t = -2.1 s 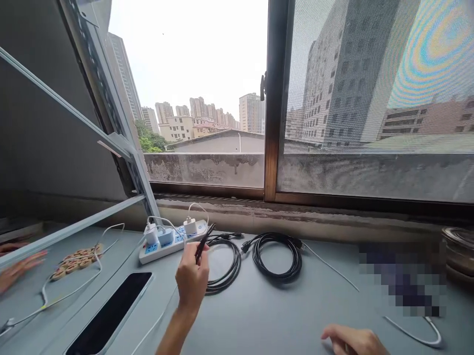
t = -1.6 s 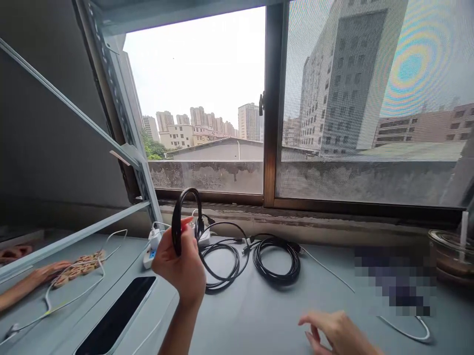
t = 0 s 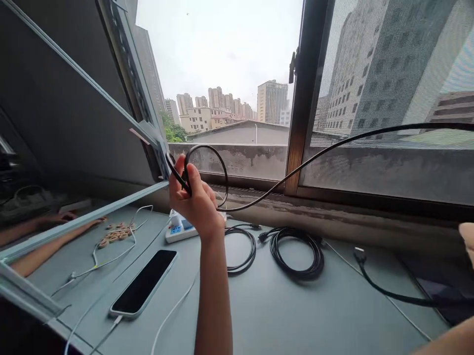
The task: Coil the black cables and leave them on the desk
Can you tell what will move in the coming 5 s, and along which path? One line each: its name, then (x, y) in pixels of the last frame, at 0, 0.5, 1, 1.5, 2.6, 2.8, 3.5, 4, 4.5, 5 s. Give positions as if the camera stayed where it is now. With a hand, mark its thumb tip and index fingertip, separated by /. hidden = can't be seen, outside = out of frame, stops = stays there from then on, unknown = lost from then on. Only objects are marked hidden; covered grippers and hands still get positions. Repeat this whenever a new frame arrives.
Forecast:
black cable: (285, 180) (278, 241) (307, 217) (299, 219) (299, 208) (320, 213) (374, 202) (316, 178) (305, 196) (317, 199)
left hand: (191, 164)/(187, 157) (200, 173)/(207, 175) (284, 201)/(286, 204) (303, 188)/(315, 201) (268, 177)/(254, 210) (283, 180)/(271, 211) unknown

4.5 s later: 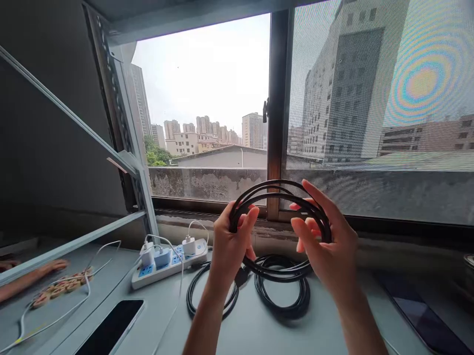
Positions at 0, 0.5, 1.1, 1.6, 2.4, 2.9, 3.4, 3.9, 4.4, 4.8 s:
black cable: (280, 229) (291, 231) (286, 235) (267, 236) (276, 236) (269, 228) (269, 230) (283, 240) (291, 244) (299, 244)
left hand: (259, 208)/(253, 214) (248, 198)/(252, 233) (253, 206)/(249, 239) (262, 208)/(247, 235) (256, 204)/(242, 238) (256, 206)/(232, 238) (236, 203)/(222, 242) (250, 204)/(246, 232) (275, 211)/(264, 234) (272, 233)/(274, 225)
right hand: (290, 219)/(303, 186) (306, 205)/(308, 197) (297, 209)/(296, 202) (285, 210)/(290, 204) (294, 208)/(288, 202) (283, 213)/(282, 206) (291, 224)/(293, 223) (344, 207)/(303, 253) (296, 217)/(289, 200) (310, 225)/(306, 212)

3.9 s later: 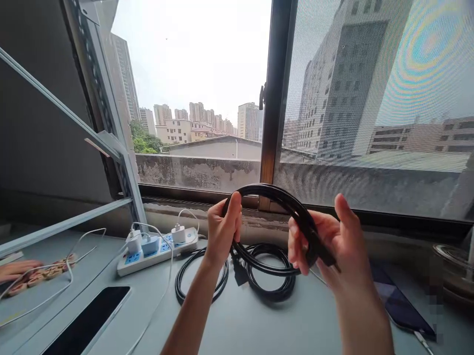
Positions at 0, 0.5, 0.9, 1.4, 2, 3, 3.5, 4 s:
black cable: hidden (284, 234) (291, 233) (283, 265) (274, 263) (269, 273) stops
black cable: (201, 277) (201, 277) (201, 277) (201, 277) (201, 277) (200, 278) (200, 278) (192, 267)
left hand: (240, 192)/(234, 222) (265, 201)/(253, 224) (261, 224)/(263, 216) (255, 258)/(257, 234) (255, 255)/(253, 243) unknown
right hand: (335, 196)/(291, 242) (286, 208)/(280, 191) (298, 216)/(296, 204) (282, 249)/(284, 249) (279, 249)/(278, 245) (305, 244)/(305, 237) (305, 242)/(305, 234) (316, 248)/(312, 236)

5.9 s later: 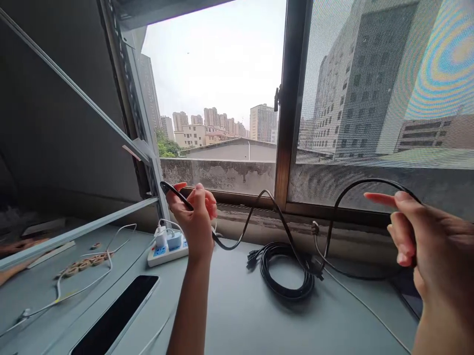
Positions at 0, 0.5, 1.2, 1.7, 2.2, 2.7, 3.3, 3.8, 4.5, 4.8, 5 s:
black cable: (285, 232) (284, 221) (318, 228) (282, 199) (290, 234) (257, 220) (293, 241) (265, 230) (281, 241) (284, 236) (291, 234)
left hand: (204, 183)/(189, 188) (182, 185)/(171, 187) (277, 214)/(257, 205) (205, 197)/(191, 204) (220, 184)/(200, 195) (186, 186)/(176, 204) (264, 219)/(253, 265) (269, 208)/(278, 239) (228, 199)/(251, 202) (184, 206)/(203, 210) (166, 199)/(182, 198)
right hand: (394, 194)/(371, 195) (410, 196)/(394, 185) unknown

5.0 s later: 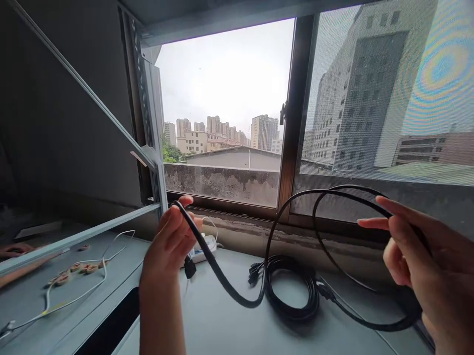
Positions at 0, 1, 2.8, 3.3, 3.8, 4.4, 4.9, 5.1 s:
black cable: (304, 248) (303, 265) (322, 292) (324, 240) (325, 216) (307, 231) (306, 238) (309, 236)
left hand: (183, 208)/(196, 208) (251, 227)/(254, 205) unknown

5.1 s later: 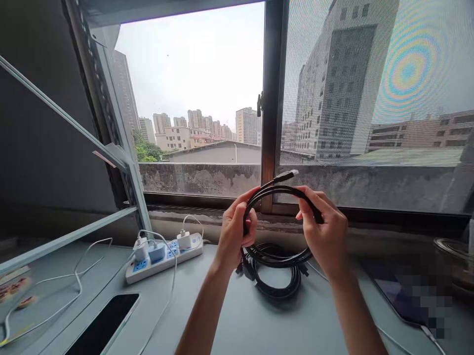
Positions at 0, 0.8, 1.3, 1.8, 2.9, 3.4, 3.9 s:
black cable: (282, 225) (258, 229) (276, 242) (291, 238) (277, 262) stops
left hand: (251, 198)/(259, 188) (254, 209)/(248, 214) (269, 208)/(265, 212) (274, 230)/(274, 228) (265, 245)/(258, 246) (261, 248)/(256, 249) (255, 254)/(255, 252)
right hand: (301, 200)/(293, 191) (280, 212)/(284, 230) (282, 216)/(288, 185) (294, 208)/(294, 199) (282, 248)/(284, 241) (282, 249)/(284, 243) (292, 248)/(294, 248)

